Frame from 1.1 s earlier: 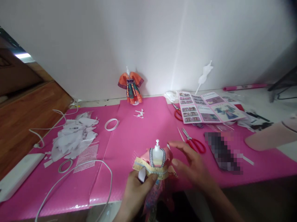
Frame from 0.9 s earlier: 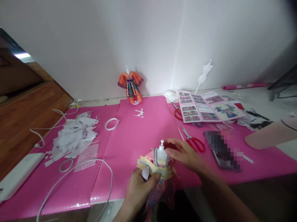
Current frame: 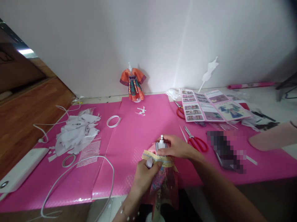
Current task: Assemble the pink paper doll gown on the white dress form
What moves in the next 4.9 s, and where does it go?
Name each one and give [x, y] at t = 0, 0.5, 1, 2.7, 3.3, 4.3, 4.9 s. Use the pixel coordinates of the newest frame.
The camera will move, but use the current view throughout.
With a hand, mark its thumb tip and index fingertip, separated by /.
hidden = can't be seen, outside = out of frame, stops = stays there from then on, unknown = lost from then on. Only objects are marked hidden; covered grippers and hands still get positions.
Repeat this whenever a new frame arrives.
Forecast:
yellow patterned sash: [158, 160] [159, 159] [161, 155] [161, 155] [162, 161] [162, 166] [162, 167]
left hand: [160, 162]/[153, 169] [162, 161]/[155, 168] [149, 156]/[154, 157] [155, 181]/[152, 186] [154, 161]/[155, 160] [158, 163]/[158, 159] [157, 162]/[155, 159]
right hand: [156, 153]/[157, 147] [156, 153]/[160, 148] [158, 147]/[160, 146] [155, 145]/[157, 144] [154, 151]/[154, 148] [151, 159]/[151, 152] [150, 159]/[149, 151]

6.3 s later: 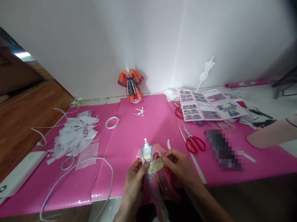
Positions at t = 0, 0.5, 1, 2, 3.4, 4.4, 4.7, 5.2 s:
pink doll gown on white dress form: [153, 176] [154, 175] [155, 175] [162, 175] [166, 177] stops
yellow patterned sash: [155, 166] [156, 167] [156, 169] [162, 170] [166, 172] [167, 175] stops
left hand: [151, 163]/[150, 157] [152, 162]/[152, 157] [155, 164]/[154, 160] [161, 167]/[157, 170] [159, 165]/[155, 167] [166, 164]/[164, 165] [167, 166]/[165, 165] [160, 167]/[160, 167]
right hand: [163, 157]/[165, 161] [167, 164]/[167, 165] [161, 169]/[157, 167] [161, 166]/[158, 163] [170, 167]/[164, 161] [170, 169]/[163, 160] [169, 170]/[163, 163] [167, 169]/[162, 163]

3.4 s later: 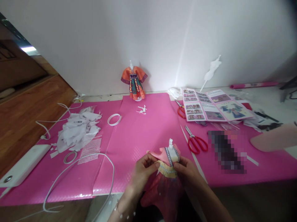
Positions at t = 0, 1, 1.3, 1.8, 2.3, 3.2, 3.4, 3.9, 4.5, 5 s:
pink doll gown on white dress form: [167, 176] [168, 177] [168, 177] [167, 176] [167, 177] [160, 176] [158, 176] [155, 176] stops
yellow patterned sash: [167, 171] [169, 174] [168, 174] [167, 173] [167, 173] [161, 171] [157, 170] [151, 171] stops
left hand: [161, 163]/[156, 165] [167, 163]/[166, 163] [168, 164]/[166, 163] [162, 165]/[161, 166] unknown
right hand: [172, 166]/[165, 159] [172, 167]/[165, 159] [170, 168]/[164, 161] [169, 167]/[164, 161] [167, 167]/[164, 158] [164, 164]/[159, 163] [165, 161]/[161, 166] [160, 167]/[160, 169] [159, 167]/[156, 169] [162, 167]/[162, 171]

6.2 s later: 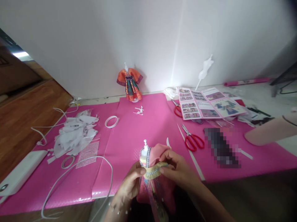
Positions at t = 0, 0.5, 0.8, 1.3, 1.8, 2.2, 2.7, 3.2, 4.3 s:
left hand: [148, 170]/[154, 159] [146, 172]/[153, 156] [145, 171]/[152, 157] [146, 174]/[154, 162] [149, 172]/[152, 166] [150, 173]/[153, 166] [153, 168]/[155, 163] [156, 166]/[157, 158] [156, 169]/[159, 161]
right hand: [160, 171]/[162, 165] [162, 171]/[164, 169] [162, 166]/[163, 168] [161, 166]/[162, 168] [162, 164]/[163, 169] [163, 165]/[163, 168] [164, 164]/[163, 166] [161, 171]/[160, 164] [166, 163]/[166, 166]

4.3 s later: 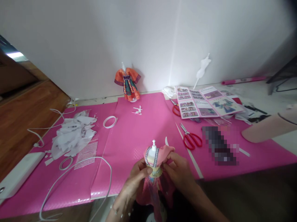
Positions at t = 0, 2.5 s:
yellow patterned sash: [156, 172] [160, 166]
left hand: [155, 168]/[157, 160] [158, 161]/[158, 163]
right hand: [164, 162]/[165, 165] [159, 165]/[156, 160]

